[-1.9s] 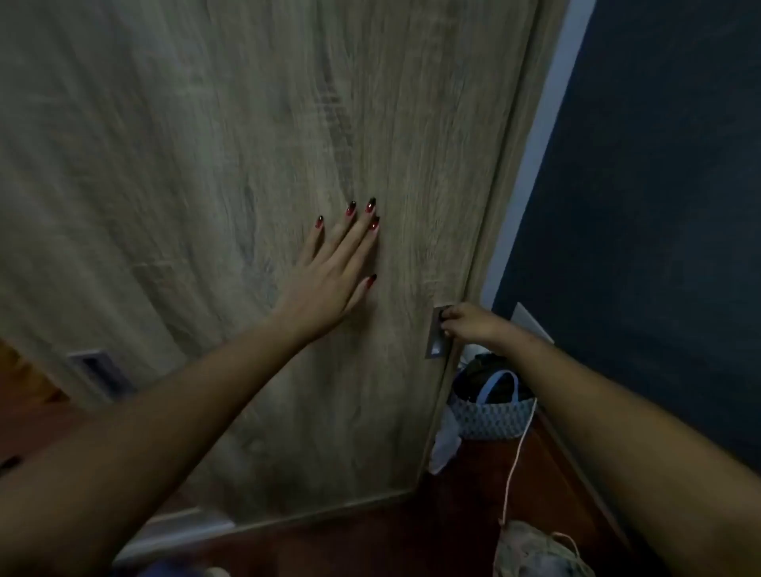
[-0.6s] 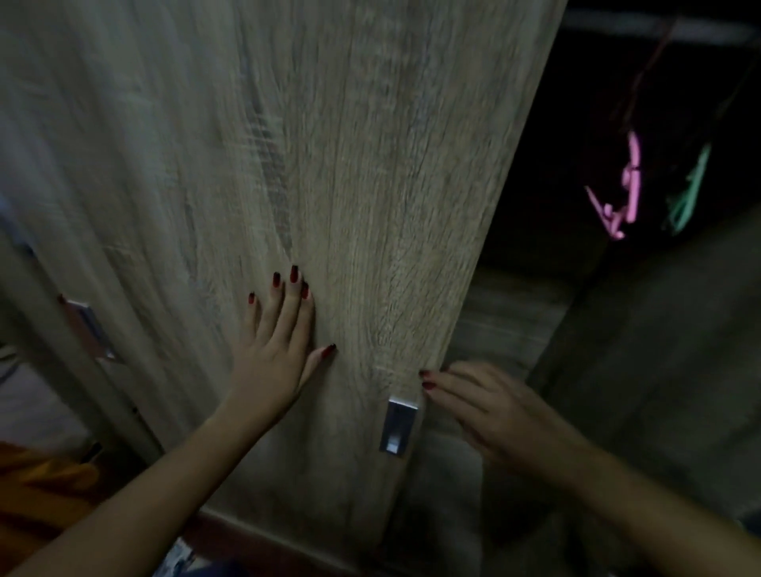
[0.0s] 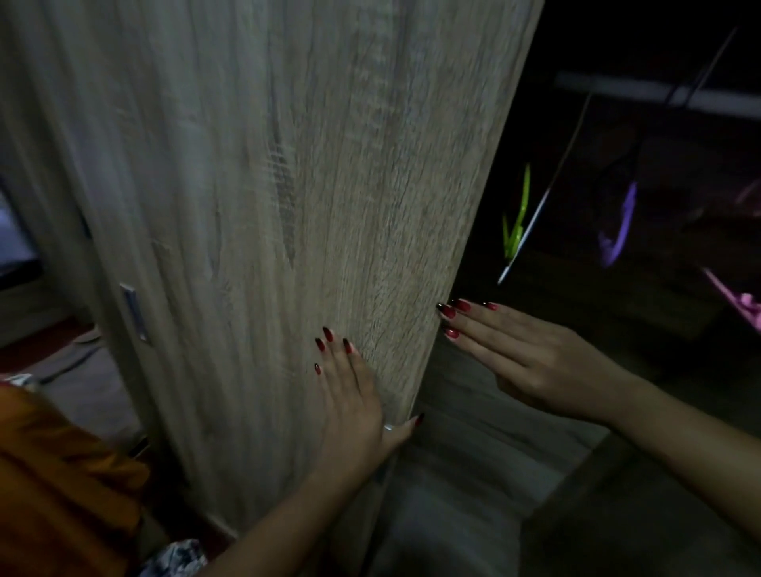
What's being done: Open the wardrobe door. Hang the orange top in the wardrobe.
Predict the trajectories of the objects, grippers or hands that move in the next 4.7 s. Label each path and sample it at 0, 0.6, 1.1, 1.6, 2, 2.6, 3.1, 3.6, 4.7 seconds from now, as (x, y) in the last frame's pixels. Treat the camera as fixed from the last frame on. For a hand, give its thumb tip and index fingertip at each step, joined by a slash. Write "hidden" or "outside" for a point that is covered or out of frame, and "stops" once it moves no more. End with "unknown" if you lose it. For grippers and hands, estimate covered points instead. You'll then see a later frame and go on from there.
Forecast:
wooden sliding wardrobe door: (279, 220) (232, 207) (214, 199) (214, 199) (217, 208) (177, 230) stops
orange T-shirt: (59, 482) (59, 482) (59, 482) (59, 482) (59, 482) (59, 482) outside outside (340, 496)
left hand: (423, 418)/(352, 344) (373, 394)/(303, 321) (352, 383)/(281, 309) (352, 383)/(281, 309) (341, 387)/(277, 312) outside outside outside (459, 254)/(436, 270)
right hand: (486, 352)/(453, 323) (409, 322)/(378, 284) (380, 316)/(351, 274) (376, 318)/(348, 274) (362, 324)/(341, 282) outside outside outside (379, 411)/(368, 369)

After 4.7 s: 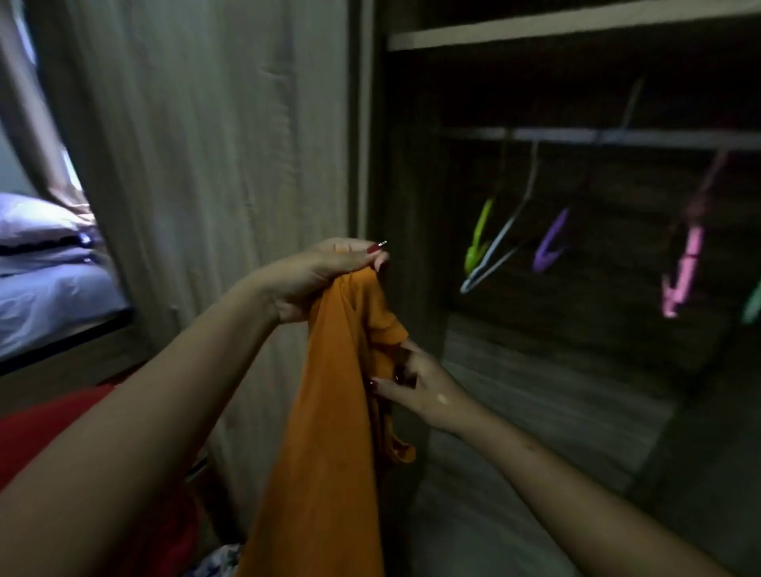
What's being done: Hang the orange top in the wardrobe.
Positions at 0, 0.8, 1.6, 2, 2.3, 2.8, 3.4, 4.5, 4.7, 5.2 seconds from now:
orange T-shirt: (333, 428) (542, 437) (535, 432) (535, 420) (520, 412) (524, 424) (546, 457) (540, 498) (551, 503) (568, 489)
mint green plastic hanger: (751, 297) (751, 297) (751, 297) (751, 297) outside outside outside (615, 397) (602, 395) (622, 352)
left hand: (390, 259)/(381, 270) (540, 331)/(523, 309) (515, 298)/(525, 289) (503, 291)/(539, 251) (531, 310)/(577, 276) (537, 324)/(582, 296) (554, 351)/(602, 325) (502, 358)/(548, 363) (533, 355)/(557, 341) (518, 331)/(527, 343)
right hand: (368, 381)/(364, 355) (615, 283)/(611, 291) (642, 342)/(625, 319) (704, 290)/(699, 281) outside outside outside (630, 406)/(626, 410) (609, 384)/(606, 389) (723, 432)/(716, 427)

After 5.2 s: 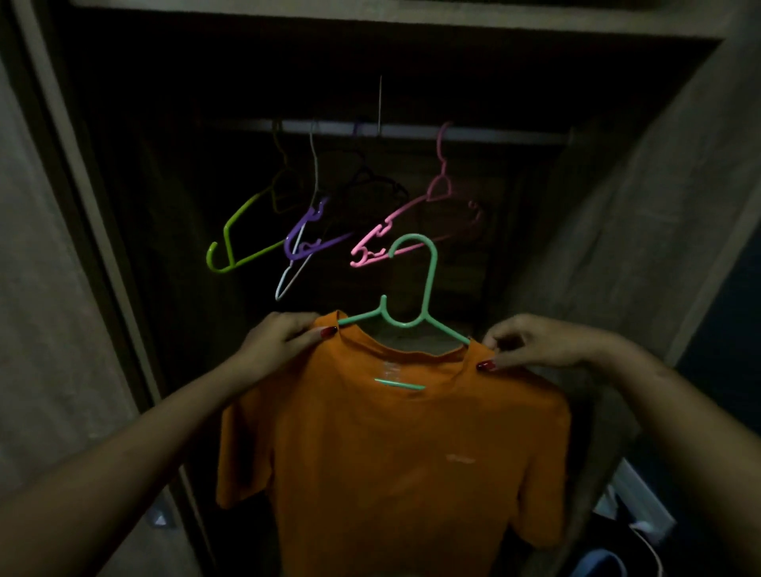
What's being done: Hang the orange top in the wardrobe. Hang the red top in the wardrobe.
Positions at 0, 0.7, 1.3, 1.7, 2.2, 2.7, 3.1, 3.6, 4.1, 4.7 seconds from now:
orange T-shirt: (398, 458) (603, 378) (512, 343) (512, 335) stops
red polo with yellow-striped collar: hidden hidden hidden hidden outside outside outside outside hidden (132, 441)
mint green plastic hanger: (404, 327) (543, 218) (531, 190) (542, 185) stops
left hand: (326, 329)/(336, 338) (451, 264)/(453, 242) (415, 266)/(420, 244) (385, 267)/(393, 259) outside unknown
right hand: (481, 366)/(477, 363) (637, 224)/(635, 234) (560, 210)/(561, 215) (474, 220)/(477, 204) (39, 354)/(33, 350) outside outside outside outside (224, 271)/(228, 259)

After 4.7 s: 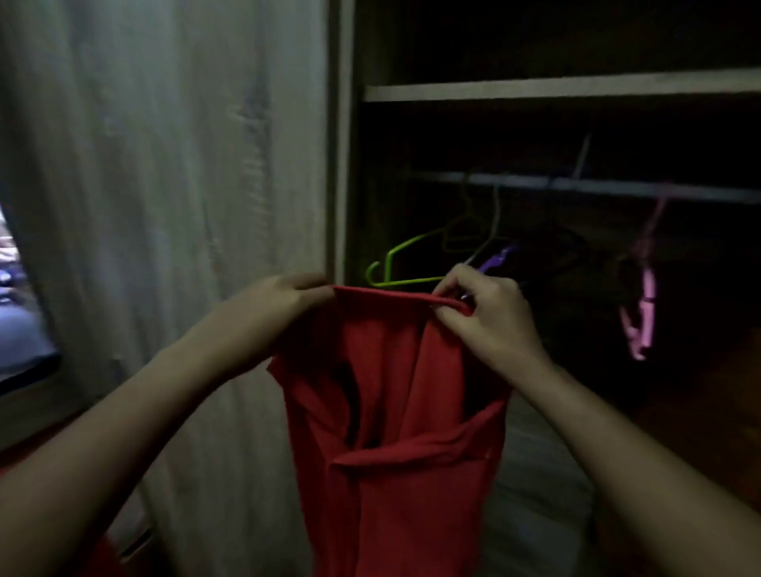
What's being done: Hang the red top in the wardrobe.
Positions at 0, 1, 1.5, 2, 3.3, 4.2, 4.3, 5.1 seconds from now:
red polo with yellow-striped collar: (398, 434) (440, 443) (492, 497) (518, 520) (511, 490) (592, 497) (603, 501) (710, 420)
pink plastic hanger: (640, 297) (638, 334) (642, 272) (552, 418) (546, 366) (618, 359) (635, 360) (744, 246)
left hand: (322, 321)/(341, 308) (437, 329)/(467, 295) (472, 368)/(497, 335) (427, 364)/(461, 346) (452, 345)/(440, 345) (511, 320)/(496, 335) (521, 316)/(505, 333) (551, 319)/(560, 302)
right hand: (434, 305)/(436, 295) (643, 334)/(655, 320) (647, 352)/(641, 347) (611, 434)/(606, 451) (660, 354)/(643, 370) (716, 385)/(707, 394) outside/(737, 412) outside/(759, 265)

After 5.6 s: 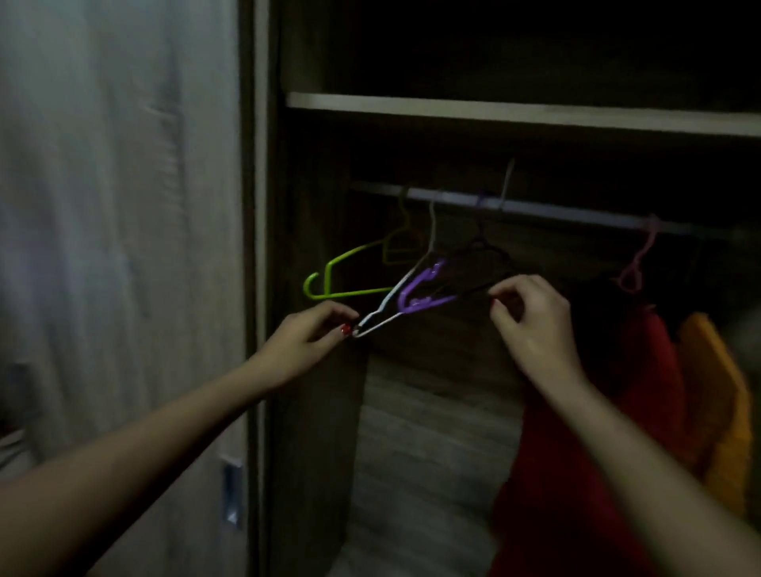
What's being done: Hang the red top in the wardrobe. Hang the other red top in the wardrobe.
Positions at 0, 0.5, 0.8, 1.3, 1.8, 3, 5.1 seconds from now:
red polo with white trim: hidden outside outside outside outside outside (327, 507)
purple plastic hanger: (452, 276) hidden hidden hidden hidden hidden (485, 409)
left hand: (345, 330)/(358, 315) outside outside outside outside outside (327, 389)/(348, 356)
right hand: (497, 306)/(492, 296) (28, 392)/(8, 392) outside outside outside (50, 486)/(53, 455) (486, 386)/(483, 377)

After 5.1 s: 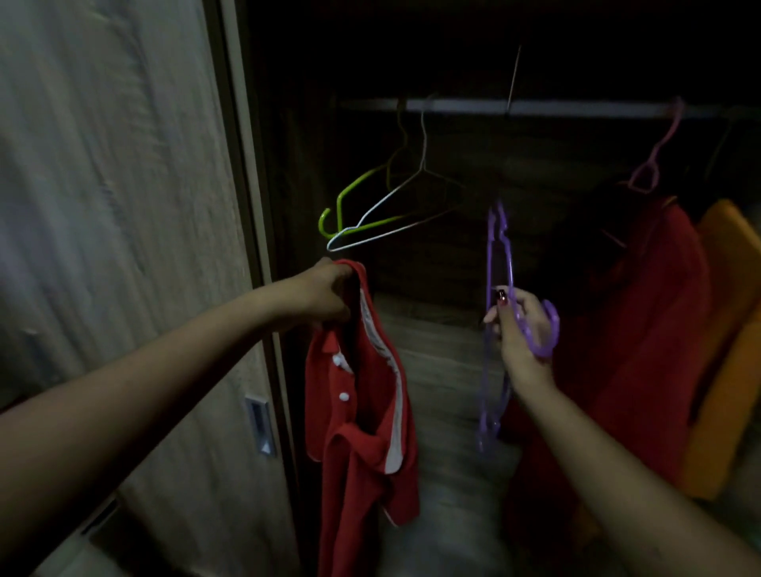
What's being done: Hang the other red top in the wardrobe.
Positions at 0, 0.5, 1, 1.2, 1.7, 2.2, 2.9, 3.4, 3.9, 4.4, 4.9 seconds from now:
red polo with white trim: (359, 422) (407, 445) (451, 493) (446, 493) (429, 448) (431, 429) (611, 426) (647, 360) (656, 382) (573, 354) (530, 357)
purple plastic hanger: (502, 321) (435, 325) (450, 382) (450, 379) (450, 326) (435, 299) (591, 260) (621, 186) (642, 226) (609, 154) hidden
left hand: (344, 317)/(360, 285) (361, 318)/(398, 295) (361, 346)/(399, 335) (388, 346)/(409, 314) (374, 314)/(364, 325) (353, 288)/(348, 296) (500, 248)/(512, 235) (467, 256)/(474, 222) (479, 270)/(484, 237) (462, 275)/(473, 245) (333, 274)/(345, 249)
right hand: (501, 300)/(497, 292) (468, 319)/(438, 349) (448, 391)/(455, 388) (454, 383)/(454, 380) (518, 357)/(517, 338) (576, 349)/(546, 310) outside/(728, 302) (706, 195)/(688, 199) (731, 254)/(717, 255) (629, 194)/(619, 199) (407, 210)/(400, 198)

